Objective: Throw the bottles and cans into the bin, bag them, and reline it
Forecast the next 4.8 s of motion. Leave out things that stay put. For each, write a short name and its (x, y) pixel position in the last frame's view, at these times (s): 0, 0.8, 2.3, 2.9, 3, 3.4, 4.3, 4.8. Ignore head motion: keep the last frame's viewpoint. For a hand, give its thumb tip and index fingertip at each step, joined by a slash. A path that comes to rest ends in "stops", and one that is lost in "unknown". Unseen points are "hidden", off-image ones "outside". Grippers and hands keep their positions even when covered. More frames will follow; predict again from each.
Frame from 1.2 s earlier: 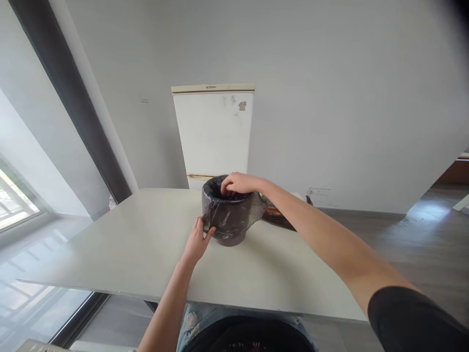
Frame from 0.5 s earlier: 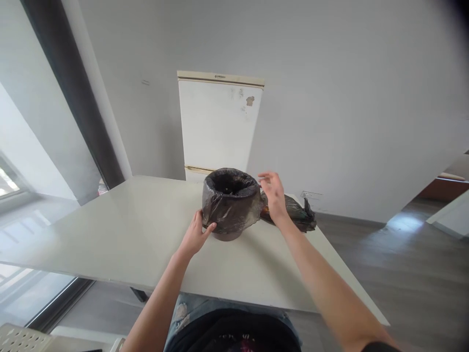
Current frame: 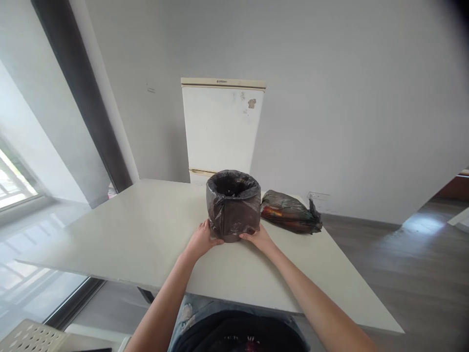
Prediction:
loose black plastic trash bag: (289, 212) (289, 212) (312, 223) (304, 225) (303, 224) (302, 226) (305, 231) (300, 235)
left hand: (222, 239)/(215, 221) (214, 235)/(207, 237) (277, 244)/(282, 237) (260, 235)/(266, 236) (256, 235)/(261, 235) (271, 251)/(278, 244) (258, 245)/(265, 244) (266, 252)/(264, 262)
right hand: (239, 234)/(244, 212) (246, 239)/(244, 232) (296, 254)/(294, 242) (315, 244)/(309, 240) (318, 244)/(309, 234) (307, 251)/(299, 248) (343, 247)/(334, 245) (325, 256)/(324, 267)

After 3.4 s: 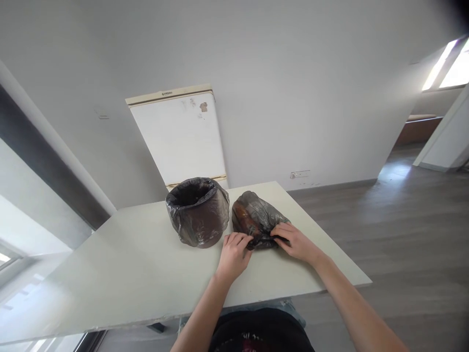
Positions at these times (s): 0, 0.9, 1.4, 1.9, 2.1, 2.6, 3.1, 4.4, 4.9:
loose black plastic trash bag: (256, 219) (260, 223) (256, 229) (246, 241) (245, 241) (245, 246) (243, 247) stops
orange soda can: hidden hidden hidden hidden hidden hidden hidden (231, 266) (227, 254)
left hand: (247, 247)/(252, 238) (230, 247)/(236, 244) (238, 252)/(240, 261) (207, 246)/(201, 246) (206, 244)/(199, 239) (208, 241)/(202, 237) (232, 263)/(236, 256) (222, 279)/(234, 279) (228, 270)/(213, 243)
right hand: (278, 236)/(271, 236) (308, 223)/(300, 223) (291, 237)/(291, 249) (256, 290)/(246, 300) (258, 281)/(242, 268) (262, 250)/(263, 252) (262, 239)/(266, 243) (244, 272)/(231, 253) (238, 281)/(243, 232)

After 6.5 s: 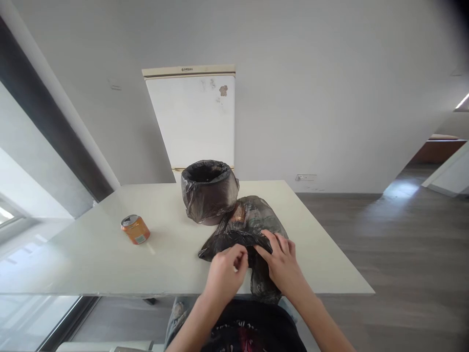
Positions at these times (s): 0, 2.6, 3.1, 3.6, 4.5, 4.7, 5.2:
loose black plastic trash bag: (247, 233) (248, 246) (250, 243) (250, 242) (250, 234) (253, 244) (254, 245)
right hand: (274, 255)/(256, 247) (271, 248)/(269, 240) (275, 246)/(270, 237) (275, 245)/(271, 237) (279, 246)/(274, 237) (279, 246)/(273, 236) (278, 245)/(272, 233)

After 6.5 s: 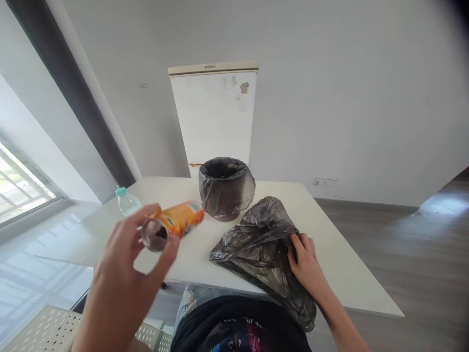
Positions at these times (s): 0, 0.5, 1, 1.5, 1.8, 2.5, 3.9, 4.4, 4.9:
loose black plastic trash bag: (265, 249) (263, 250) (262, 250) (262, 250) (262, 250) (262, 249) (269, 262) (263, 255) (262, 255)
orange soda can: (174, 223) (177, 195) (178, 197) stops
clear plastic bottle with teal cap: hidden hidden hidden hidden hidden (296, 251) (269, 230) (130, 164) (160, 180)
left hand: (178, 236)/(163, 209) (181, 190)/(168, 185) unknown
right hand: (292, 248)/(286, 236) (292, 249)/(287, 237) (292, 248)/(285, 234) (292, 248)/(286, 236) (290, 249)/(288, 238) (300, 249)/(298, 232) (303, 257)/(302, 226) (303, 256)/(299, 229) (302, 256)/(297, 229)

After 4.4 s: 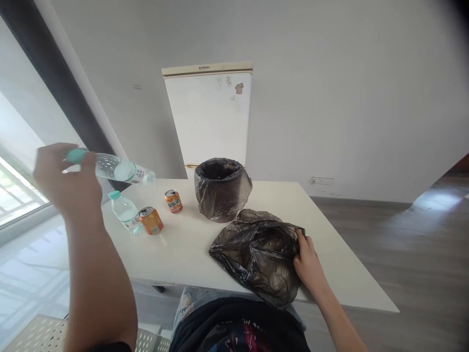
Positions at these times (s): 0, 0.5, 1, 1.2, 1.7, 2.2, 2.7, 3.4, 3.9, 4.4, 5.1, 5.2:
loose black plastic trash bag: (260, 254) (259, 254) (257, 257) (258, 257) (259, 256) (258, 257) (242, 249) (246, 253) (249, 247) (244, 250) (245, 252) (247, 251)
clear plastic bottle with teal cap: (115, 168) (153, 183) (151, 195) (152, 190) stops
left hand: (99, 161)/(81, 147) (154, 168)/(149, 165) (152, 180)/(149, 177) (155, 179)/(150, 173) (154, 177)/(150, 167) (153, 178)/(151, 171) (214, 207)/(215, 198) (226, 240)/(230, 240) (216, 241)/(216, 228) (212, 237)/(211, 232) (201, 232)/(201, 227) (198, 230)/(198, 227)
right hand: (299, 255)/(294, 227) (298, 254)/(292, 227) (299, 254)/(291, 229) (298, 253)/(291, 229) (298, 253)/(291, 231) (296, 248)/(294, 230) (271, 270)/(258, 259) (272, 227)/(274, 233) (294, 216)/(274, 216) (291, 218)/(287, 215) (284, 223)/(278, 220) (286, 222)/(283, 218)

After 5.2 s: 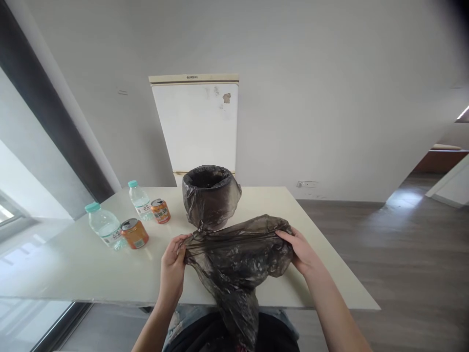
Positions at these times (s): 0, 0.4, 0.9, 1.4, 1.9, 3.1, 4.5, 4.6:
loose black plastic trash bag: (238, 261) (253, 253) (253, 238) (254, 226) (243, 255) (226, 252) (263, 253) (260, 253)
left hand: (186, 242)/(187, 238) (227, 261)/(210, 234) (239, 230)/(245, 210) (200, 247)/(209, 236) (190, 270)/(193, 236) (261, 265)/(256, 241) (219, 261)/(222, 245) (219, 261)/(222, 245)
right hand: (276, 229)/(273, 224) (272, 210)/(267, 211) (242, 189)/(247, 200) (280, 207)/(278, 200) (284, 235)/(287, 224) (259, 265)/(250, 242) (305, 242)/(312, 239) (302, 244)/(310, 247)

